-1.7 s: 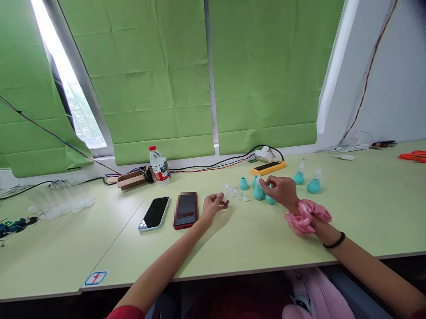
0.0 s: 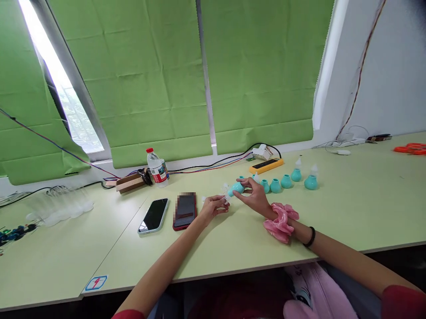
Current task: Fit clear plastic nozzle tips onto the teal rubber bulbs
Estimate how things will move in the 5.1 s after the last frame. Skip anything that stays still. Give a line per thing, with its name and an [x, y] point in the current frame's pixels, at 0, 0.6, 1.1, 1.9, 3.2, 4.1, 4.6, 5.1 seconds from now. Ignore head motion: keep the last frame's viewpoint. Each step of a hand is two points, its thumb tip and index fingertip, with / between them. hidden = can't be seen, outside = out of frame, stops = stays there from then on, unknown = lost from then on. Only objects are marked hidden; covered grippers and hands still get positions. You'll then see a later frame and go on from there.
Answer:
teal rubber bulb: [237, 189] [241, 198] [237, 200] [239, 205] [244, 198] [240, 200] [240, 201] [239, 204]
clear plastic nozzle: [226, 199] [225, 201] [226, 201] [228, 205] [236, 191] [230, 199] stops
left hand: [227, 200]/[228, 199] [225, 199]/[224, 201] [225, 200]/[223, 202] [233, 209]/[228, 204] [216, 207]/[225, 200] [225, 203]/[226, 197] [223, 198]/[224, 194] [223, 198]/[223, 196]
right hand: [235, 193]/[242, 186] [239, 201]/[235, 195] [237, 206]/[231, 199] [235, 214]/[234, 210] [235, 190]/[233, 197] [235, 202]/[233, 200] [235, 204]/[232, 200] [231, 206]/[230, 205]

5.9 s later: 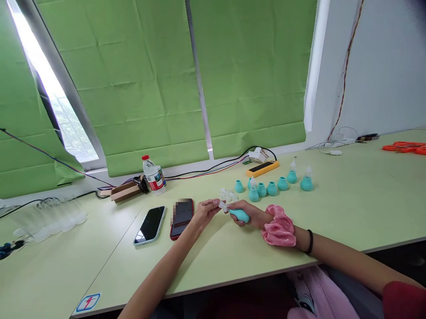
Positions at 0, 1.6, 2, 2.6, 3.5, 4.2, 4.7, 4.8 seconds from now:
teal rubber bulb: [240, 215] [288, 195] stops
clear plastic nozzle: [226, 208] [288, 183] stops
clear plastic nozzle: hidden hidden hidden [233, 196] [227, 202] stops
left hand: [219, 202]/[220, 201] [227, 216]/[231, 215] [220, 214]/[226, 210] [222, 213]/[224, 205] [224, 209]/[221, 205] [222, 206]/[218, 203] [222, 207]/[219, 200] [224, 208]/[219, 198]
right hand: [228, 206]/[227, 212] [285, 187]/[288, 185] [287, 182]/[298, 168] [238, 204]/[234, 202] [227, 202]/[227, 199] stops

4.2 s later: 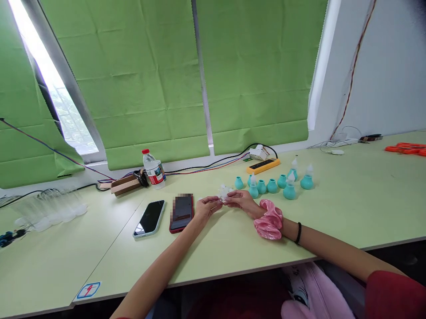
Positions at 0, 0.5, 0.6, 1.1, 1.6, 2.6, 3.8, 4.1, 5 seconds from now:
left hand: [221, 201]/[218, 198] [222, 202]/[219, 195] [223, 203]/[219, 194] [223, 202]/[222, 193] [225, 205]/[222, 191] [219, 198]/[218, 193] [222, 201]/[222, 196] [223, 201]/[223, 197] [217, 193]/[219, 200]
right hand: [226, 200]/[228, 196] [224, 200]/[226, 198] [224, 200]/[228, 197] [223, 203]/[225, 200] [224, 200]/[226, 198] [224, 207]/[222, 202] [223, 206]/[220, 200] [223, 206]/[220, 201] [229, 185]/[232, 175]

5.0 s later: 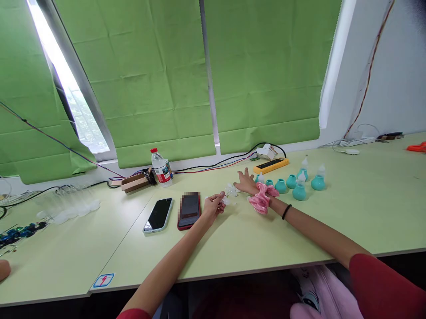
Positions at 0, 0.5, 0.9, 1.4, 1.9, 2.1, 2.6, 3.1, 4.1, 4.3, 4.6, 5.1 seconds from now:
teal rubber bulb: [242, 180] [241, 180] [235, 206] [240, 201] [240, 201] [241, 202] hidden hidden [244, 197] stops
clear plastic nozzle: [224, 200] [225, 197] [222, 195] [226, 198] [228, 199] [230, 201] [233, 202] [236, 203] [236, 192] [235, 193] stops
left hand: [224, 192]/[226, 199] [229, 200]/[227, 196] [223, 193]/[223, 194] [226, 195]/[227, 196] [232, 199]/[232, 199] [233, 200]/[234, 200] [238, 204]/[238, 200] [239, 205]/[242, 199] [231, 206]/[232, 196] [229, 204]/[230, 198] [227, 200]/[228, 201] [228, 192]/[228, 193]
right hand: [235, 184]/[238, 174] [242, 182]/[237, 173] [234, 208]/[230, 196] [239, 204]/[235, 200] [240, 204]/[238, 203] [240, 206]/[238, 205] unknown

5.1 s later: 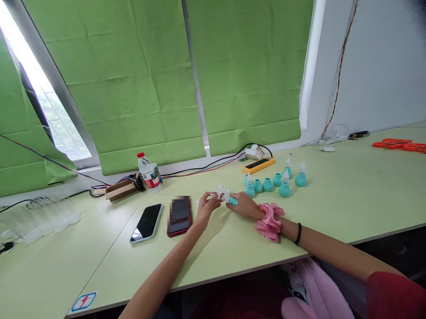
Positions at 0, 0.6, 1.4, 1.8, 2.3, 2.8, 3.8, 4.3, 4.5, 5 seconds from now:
teal rubber bulb: [232, 201] [231, 205] [236, 213] [235, 213] [233, 209] [231, 199] [236, 189] stops
clear plastic nozzle: [226, 198] [224, 201] [223, 202] [223, 203] [222, 199] [227, 191] [237, 182] [236, 182] [237, 181] hidden
left hand: [218, 194]/[217, 195] [219, 197]/[215, 200] [219, 197]/[218, 199] [218, 198]/[218, 199] [217, 195]/[223, 197] [212, 200]/[213, 200] [209, 203]/[211, 201] [207, 205]/[211, 202] [208, 206]/[213, 204] [213, 207]/[217, 204]
right hand: [228, 203]/[230, 205] [224, 208]/[230, 210] [221, 206]/[229, 213] [221, 203]/[227, 214] [224, 195]/[223, 208] [226, 196]/[226, 193] [235, 188]/[237, 171] [236, 188]/[238, 170] [238, 187]/[236, 170] [238, 188]/[229, 177]

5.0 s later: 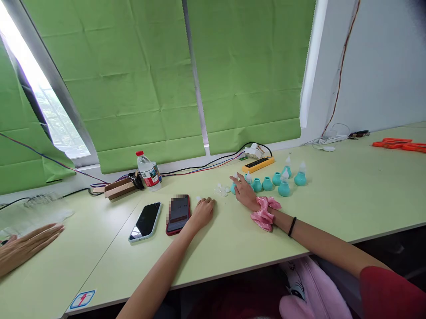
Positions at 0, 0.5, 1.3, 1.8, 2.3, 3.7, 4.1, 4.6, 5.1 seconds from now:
right hand: [237, 187]/[228, 176] [232, 190]/[229, 175] [220, 208]/[218, 203] [220, 207]/[218, 204] [223, 209]/[218, 206] [223, 213]/[217, 208] [222, 206]/[221, 206] stops

